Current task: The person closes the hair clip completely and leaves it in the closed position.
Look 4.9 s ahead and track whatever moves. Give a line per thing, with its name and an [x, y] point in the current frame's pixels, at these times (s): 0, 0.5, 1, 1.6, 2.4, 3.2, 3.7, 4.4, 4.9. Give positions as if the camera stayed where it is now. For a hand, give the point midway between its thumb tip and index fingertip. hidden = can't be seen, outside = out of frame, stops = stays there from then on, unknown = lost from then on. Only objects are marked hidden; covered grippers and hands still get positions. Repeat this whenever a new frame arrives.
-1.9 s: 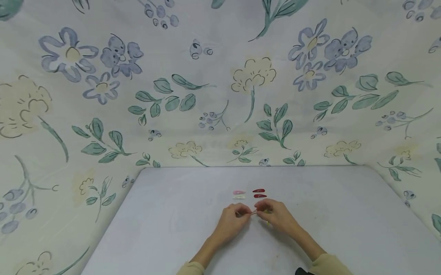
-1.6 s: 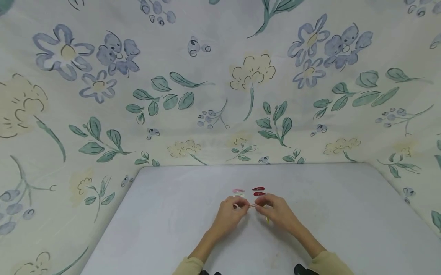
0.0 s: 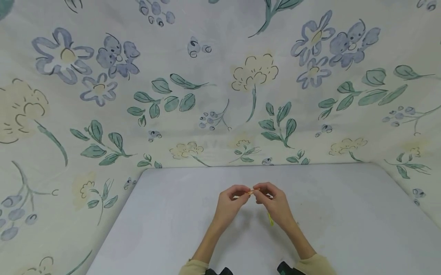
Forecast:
left hand: [239, 191] [236, 192] [234, 191] [235, 193] [234, 194] [234, 195] [235, 195] [234, 194] [232, 198]
right hand: [242, 189] [241, 190] [239, 193] [241, 191] [239, 194] [239, 194] [239, 194] [238, 194] [237, 197]

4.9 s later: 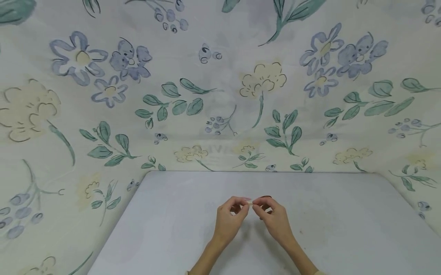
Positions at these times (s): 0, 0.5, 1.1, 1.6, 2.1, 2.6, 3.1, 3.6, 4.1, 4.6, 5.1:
orange hair clip: [250, 202] [248, 198] [244, 198] [245, 204] [245, 210] stops
left hand: [237, 203] [234, 197] [231, 196] [230, 206] [230, 208] [229, 209] [230, 210] [238, 205] [247, 210] [256, 216] [261, 223]
right hand: [242, 203] [238, 198] [236, 198] [236, 207] [236, 209] [236, 210] [239, 208] [251, 204] [262, 209] [268, 215] [268, 221]

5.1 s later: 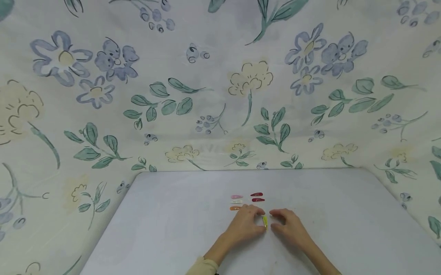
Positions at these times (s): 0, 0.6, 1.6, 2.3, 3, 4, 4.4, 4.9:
yellow hair clip: [265, 221] [265, 221] [266, 223] [261, 219] [250, 213] [247, 198] stops
left hand: [253, 219] [253, 220] [249, 219] [245, 217] [235, 211] [232, 197] stops
right hand: [259, 218] [255, 222] [255, 224] [252, 218] [241, 212] [240, 195] [240, 196] [239, 198]

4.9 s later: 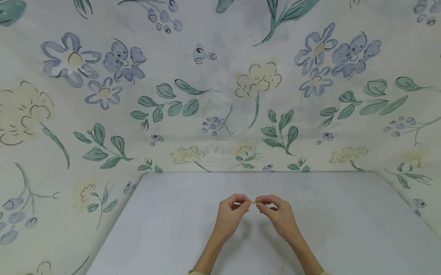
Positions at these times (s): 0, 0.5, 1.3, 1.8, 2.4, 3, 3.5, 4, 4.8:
yellow hair clip: [254, 202] [253, 203] [253, 207] [253, 209] [252, 206] [253, 205] [254, 205] [258, 204] [262, 198]
left hand: [239, 201] [239, 202] [240, 205] [240, 208] [240, 205] [240, 204] [240, 204] [243, 203] [248, 197]
right hand: [245, 201] [244, 202] [244, 206] [245, 207] [245, 204] [245, 203] [244, 203] [248, 202] [254, 197]

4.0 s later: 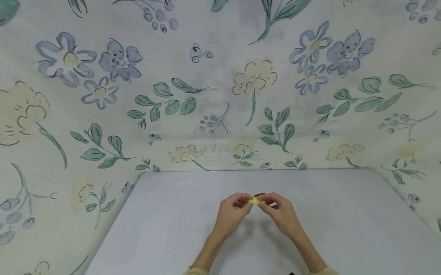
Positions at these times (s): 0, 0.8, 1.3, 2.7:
right hand: [246, 200] [251, 195] [254, 201] [253, 206]

